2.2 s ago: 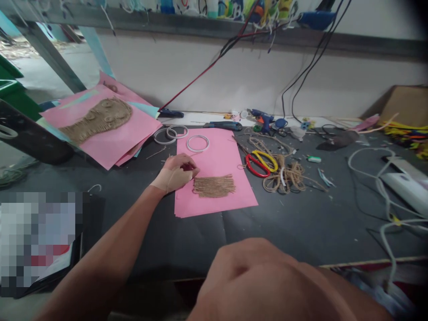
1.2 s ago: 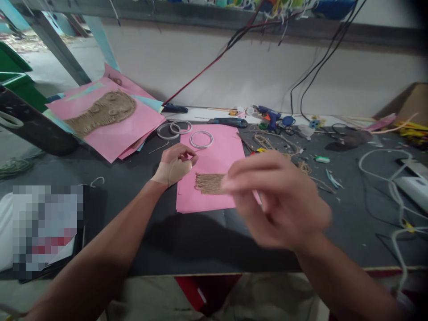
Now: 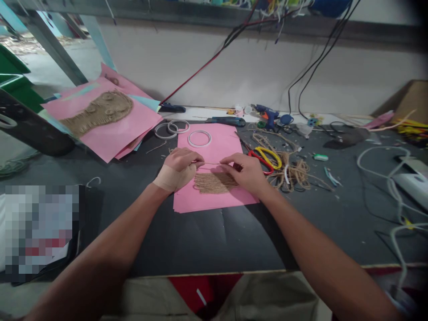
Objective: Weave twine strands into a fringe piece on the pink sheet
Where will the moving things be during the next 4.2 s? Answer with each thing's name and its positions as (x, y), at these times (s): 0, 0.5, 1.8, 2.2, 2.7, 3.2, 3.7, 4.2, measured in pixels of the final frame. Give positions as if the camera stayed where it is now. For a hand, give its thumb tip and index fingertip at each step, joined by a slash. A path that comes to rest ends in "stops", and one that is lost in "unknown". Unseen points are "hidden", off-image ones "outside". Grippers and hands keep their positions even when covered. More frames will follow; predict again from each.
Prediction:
left hand: (201, 162)/(202, 164) (197, 163)/(199, 163) (198, 167)/(198, 168) (198, 170)/(198, 172) (198, 170)/(198, 172) (200, 170)/(198, 173) (200, 171)/(200, 173) (204, 173)/(208, 173)
right hand: (223, 166)/(220, 164) (230, 162)/(228, 163) (226, 167)/(225, 168) (226, 171)/(226, 172) stops

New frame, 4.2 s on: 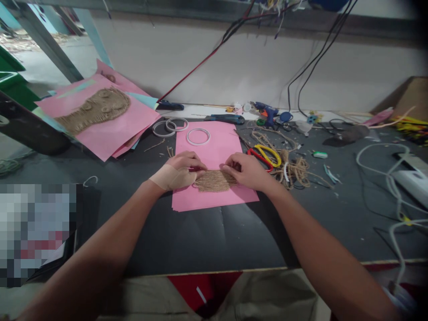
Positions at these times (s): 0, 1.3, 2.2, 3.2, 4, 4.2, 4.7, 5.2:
left hand: (203, 172)/(207, 171) (204, 172)/(207, 172) (206, 176)/(205, 174) (206, 175)/(208, 174) (202, 171)/(194, 175) (201, 171)/(195, 173) (202, 172)/(198, 171) (201, 172)/(198, 170)
right hand: (223, 168)/(227, 171) (223, 168)/(227, 169) (220, 168)/(223, 167) (220, 173)/(219, 173) (228, 170)/(233, 175) (226, 167)/(231, 169) (223, 170)/(228, 169) (229, 170)/(232, 168)

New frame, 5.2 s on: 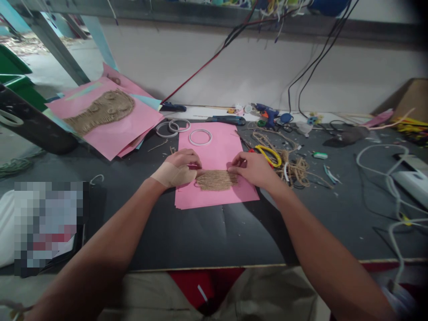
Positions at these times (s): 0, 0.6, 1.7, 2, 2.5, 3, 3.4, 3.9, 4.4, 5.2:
short jute twine strand: hidden hidden (175, 157) (175, 157) (175, 157) (175, 157) (174, 157) (173, 156) (181, 148) (213, 158)
left hand: (203, 171)/(200, 169) (202, 171)/(200, 169) (167, 136)/(166, 135) (172, 150)/(175, 149) (169, 154)/(172, 155) (173, 157)/(178, 158) (173, 158)/(175, 160) (169, 156)/(170, 159) (174, 148)/(175, 148) (205, 162)/(206, 158)
right hand: (230, 170)/(233, 167) (231, 164)/(234, 165) (230, 169)/(232, 165) (233, 166)/(235, 164) (232, 163)/(234, 164) (231, 163)/(232, 165) (230, 164)/(232, 166) (229, 164)/(231, 167) (228, 164)/(230, 166) (218, 164)/(217, 156)

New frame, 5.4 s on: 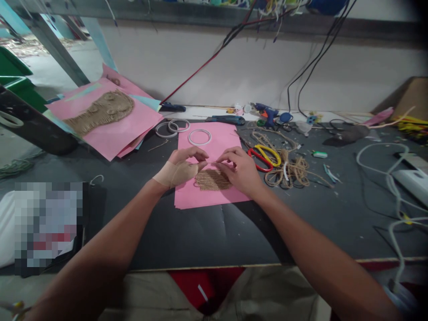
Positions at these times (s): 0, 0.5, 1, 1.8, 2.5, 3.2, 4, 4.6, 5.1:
short jute twine strand: (211, 163) (210, 162) (212, 164) (213, 159) (213, 153) (212, 158) (196, 144) (199, 147) (207, 162)
left hand: (205, 162)/(207, 159) (197, 163)/(198, 162) (200, 168)/(201, 164) (198, 167)/(199, 165) (162, 143)/(160, 140) (198, 162)/(199, 161) (190, 146)/(190, 144) (195, 149)/(195, 144) (207, 160)/(208, 158)
right hand: (217, 163)/(216, 162) (222, 163)/(221, 163) (226, 163)/(225, 163) (227, 157)/(228, 158) (230, 153)/(231, 155) (225, 159)/(225, 160) (292, 163)/(301, 169) (251, 144)/(245, 142) (213, 165)/(212, 164)

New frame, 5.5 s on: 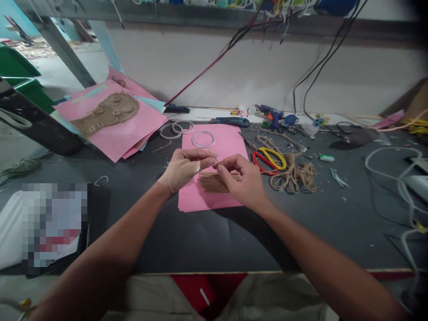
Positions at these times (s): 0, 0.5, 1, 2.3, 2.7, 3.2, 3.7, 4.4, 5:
short jute twine strand: (217, 162) (217, 163) (215, 163) (216, 160) (215, 157) (213, 151) stops
left hand: (218, 162)/(217, 161) (221, 164)/(218, 164) (219, 159)/(216, 158) (209, 151)/(206, 156) (210, 154)/(204, 151) (201, 149)/(198, 150) (196, 150)/(193, 149) (197, 153)/(193, 150) (198, 154)/(195, 151)
right hand: (218, 167)/(220, 168) (216, 167)/(221, 169) (216, 168)/(220, 170) (222, 161)/(224, 165) (223, 161)/(225, 163) (227, 159)/(228, 157) (236, 158)/(233, 156) (237, 157)/(234, 157) (236, 157)/(237, 150)

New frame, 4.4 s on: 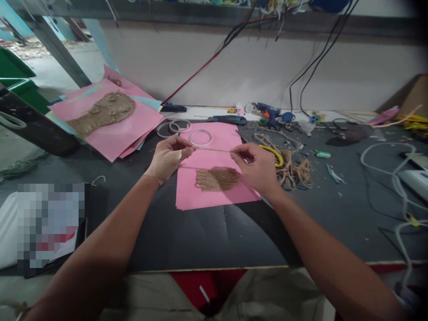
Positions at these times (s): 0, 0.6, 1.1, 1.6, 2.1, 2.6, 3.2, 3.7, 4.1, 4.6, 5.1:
short jute twine strand: (213, 150) (212, 150) (213, 151) (212, 151) (212, 151) (213, 150) (213, 149) (213, 151) (211, 156) (215, 161) (215, 162)
left hand: (194, 151)/(190, 148) (194, 152)/(191, 149) (195, 155)/(193, 153) (195, 152)/(191, 144) (194, 152)/(195, 150) (196, 150)/(195, 148) (196, 150)/(194, 147) (196, 151)/(194, 149) (194, 159)/(196, 157) (217, 165)/(218, 165) (217, 166)/(217, 167)
right hand: (233, 155)/(231, 154) (233, 155)/(233, 148) (233, 155)/(231, 151) (233, 157)/(231, 155) (232, 157)/(234, 152) (232, 156)/(237, 149) (232, 155)/(228, 151) (231, 155)/(229, 152) (230, 158)/(227, 155) (222, 164)/(218, 161) (220, 165)/(217, 162)

